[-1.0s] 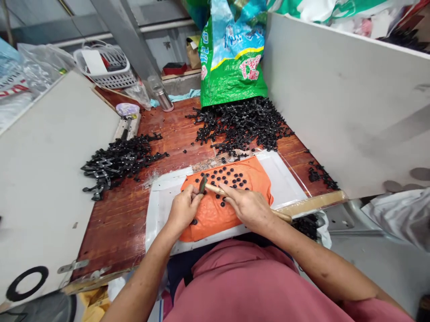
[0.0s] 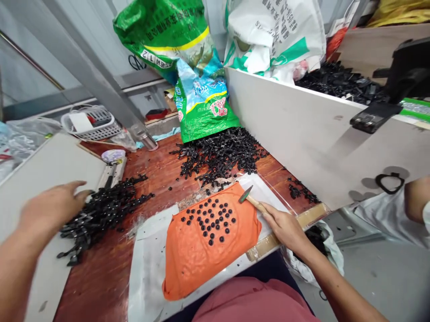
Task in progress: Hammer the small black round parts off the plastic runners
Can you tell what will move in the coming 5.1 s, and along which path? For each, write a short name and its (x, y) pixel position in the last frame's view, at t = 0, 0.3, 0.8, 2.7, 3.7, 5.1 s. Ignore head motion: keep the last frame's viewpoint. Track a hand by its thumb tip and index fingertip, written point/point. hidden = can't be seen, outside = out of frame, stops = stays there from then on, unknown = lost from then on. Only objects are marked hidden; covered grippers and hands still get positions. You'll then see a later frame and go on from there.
small wooden-handled hammer: (265, 213) (264, 211) (264, 211) (215, 180) (211, 219) (220, 214)
black plastic runner: hidden hidden (189, 163) (151, 254) (154, 238) (174, 232)
left hand: (92, 189)/(87, 185) (191, 172)/(195, 168) (193, 159)/(190, 155) (163, 245)/(168, 236) (155, 234)/(163, 238) (175, 224)/(173, 238)
right hand: (265, 213)/(258, 203) (264, 213)/(258, 204) (264, 213)/(257, 204) (204, 187)/(216, 188) (199, 234)/(203, 223) (214, 215)/(205, 206)

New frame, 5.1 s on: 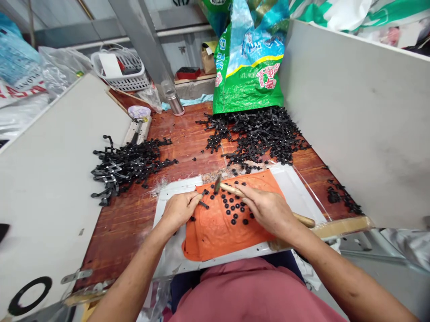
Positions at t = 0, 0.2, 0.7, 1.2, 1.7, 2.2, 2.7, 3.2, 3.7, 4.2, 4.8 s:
small wooden-handled hammer: (252, 199) (238, 195) (237, 197) (254, 195) (261, 203) (249, 199) (246, 205) (263, 197) (270, 207) (266, 206) (237, 197)
black plastic runner: (198, 203) (198, 201) (199, 201) (199, 206) (205, 207) (205, 207) (205, 208) (189, 207) (195, 204) stops
left hand: (201, 196)/(196, 208) (201, 196)/(197, 208) (200, 196)/(197, 209) (200, 200)/(196, 214) (206, 200)/(205, 214) (206, 200)/(206, 212) (206, 200)/(204, 214) (195, 196)/(199, 188) (199, 194)/(200, 199) stops
right hand: (246, 198)/(236, 186) (233, 196)/(222, 183) (231, 197)/(220, 184) (248, 196)/(240, 180) (255, 202)/(245, 187) (243, 201)/(234, 185) (240, 206)/(229, 191) (256, 196)/(247, 178) (265, 207)/(256, 190) (258, 206)/(249, 191) (232, 196)/(222, 182)

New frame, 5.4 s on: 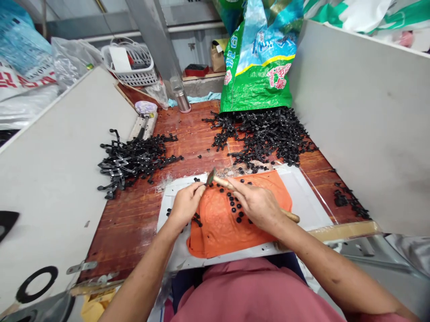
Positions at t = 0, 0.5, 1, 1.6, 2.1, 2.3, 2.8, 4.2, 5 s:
small wooden-handled hammer: (243, 193) (240, 212) (249, 208) (246, 203) (249, 204) (259, 199) (271, 198) (250, 189) (250, 191)
black plastic runner: (198, 199) (220, 210) (224, 210) (229, 209) (214, 213) (206, 200) (212, 198) stops
left hand: (205, 186)/(208, 187) (216, 192)/(215, 185) (226, 226)/(239, 211) (232, 213)/(236, 205) (219, 199)/(220, 207) (208, 181)/(208, 187) (212, 178)/(211, 182) stops
right hand: (238, 192)/(229, 178) (231, 218)/(228, 217) (239, 215)/(236, 218) (230, 210)/(235, 207) (234, 208)/(236, 207) (248, 202)/(244, 198) (261, 198)/(261, 204) (248, 191)/(235, 175) (244, 188)/(235, 173)

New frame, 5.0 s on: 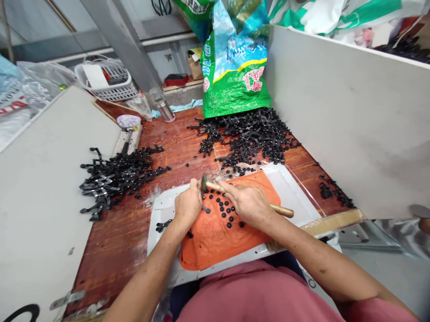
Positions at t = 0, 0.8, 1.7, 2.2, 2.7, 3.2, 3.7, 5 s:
small wooden-handled hammer: (237, 195) (279, 202) hidden hidden (278, 205) (246, 202) (245, 203) (256, 205)
black plastic runner: hidden (180, 225) (180, 214) (202, 205) (204, 207) (205, 207) (205, 208) (213, 210)
left hand: (200, 186)/(199, 187) (176, 217)/(174, 218) (186, 195)/(186, 203) (203, 197)/(202, 208) (205, 199)/(203, 210) (206, 199)/(203, 209) (206, 199)/(205, 209) (214, 202)/(211, 214)
right hand: (231, 193)/(222, 178) (275, 203)/(270, 191) unknown

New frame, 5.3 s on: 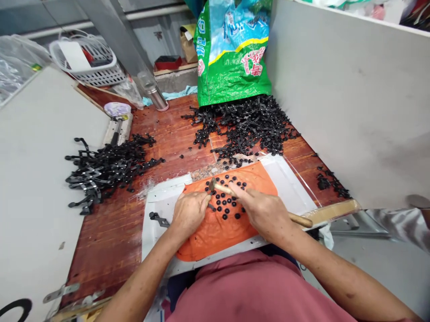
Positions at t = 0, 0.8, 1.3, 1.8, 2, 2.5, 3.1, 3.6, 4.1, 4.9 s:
small wooden-handled hammer: (249, 199) (269, 203) (265, 203) (239, 193) (239, 192) (236, 191) (232, 199) (241, 194) (254, 195) (249, 191)
black plastic runner: (208, 204) (192, 194) (194, 194) (195, 192) (195, 193) (191, 197) (213, 212) (211, 212) (198, 197) (201, 198)
left hand: (208, 197)/(206, 208) (195, 191)/(198, 191) (197, 192)/(200, 191) (197, 192)/(199, 192) (198, 192)/(200, 192) (193, 186)/(194, 183) (191, 207)/(194, 192) (210, 208)/(216, 197) (197, 179)/(199, 182) (199, 181)/(200, 182)
right hand: (244, 200)/(230, 185) (265, 203)/(256, 186) (260, 203)/(250, 187) (235, 195)/(223, 180) (235, 196)/(222, 180) (228, 197)/(226, 197) (220, 209)/(218, 206) (230, 200)/(226, 192) (245, 199)/(243, 198) (240, 190)/(232, 177)

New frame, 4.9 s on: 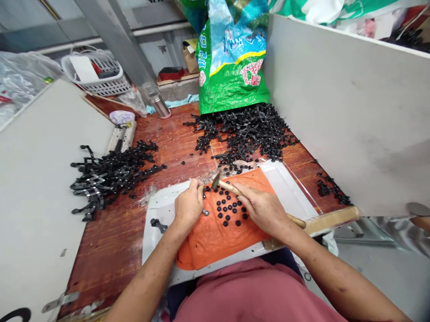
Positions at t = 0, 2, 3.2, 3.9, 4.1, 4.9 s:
small wooden-handled hammer: (250, 198) (276, 196) (275, 197) (274, 198) (262, 196) (251, 188)
black plastic runner: (160, 226) (167, 236) (206, 201) (209, 201) (209, 200) (204, 194)
left hand: (200, 187)/(201, 188) (166, 240)/(174, 241) (204, 192)/(205, 202) (209, 192)/(207, 201) (210, 190)/(208, 201) (203, 188)/(205, 189)
right hand: (241, 196)/(233, 183) (271, 197)/(265, 192) (271, 198)/(264, 190) (270, 198)/(262, 186) (256, 196)/(247, 180) (247, 188)/(239, 171)

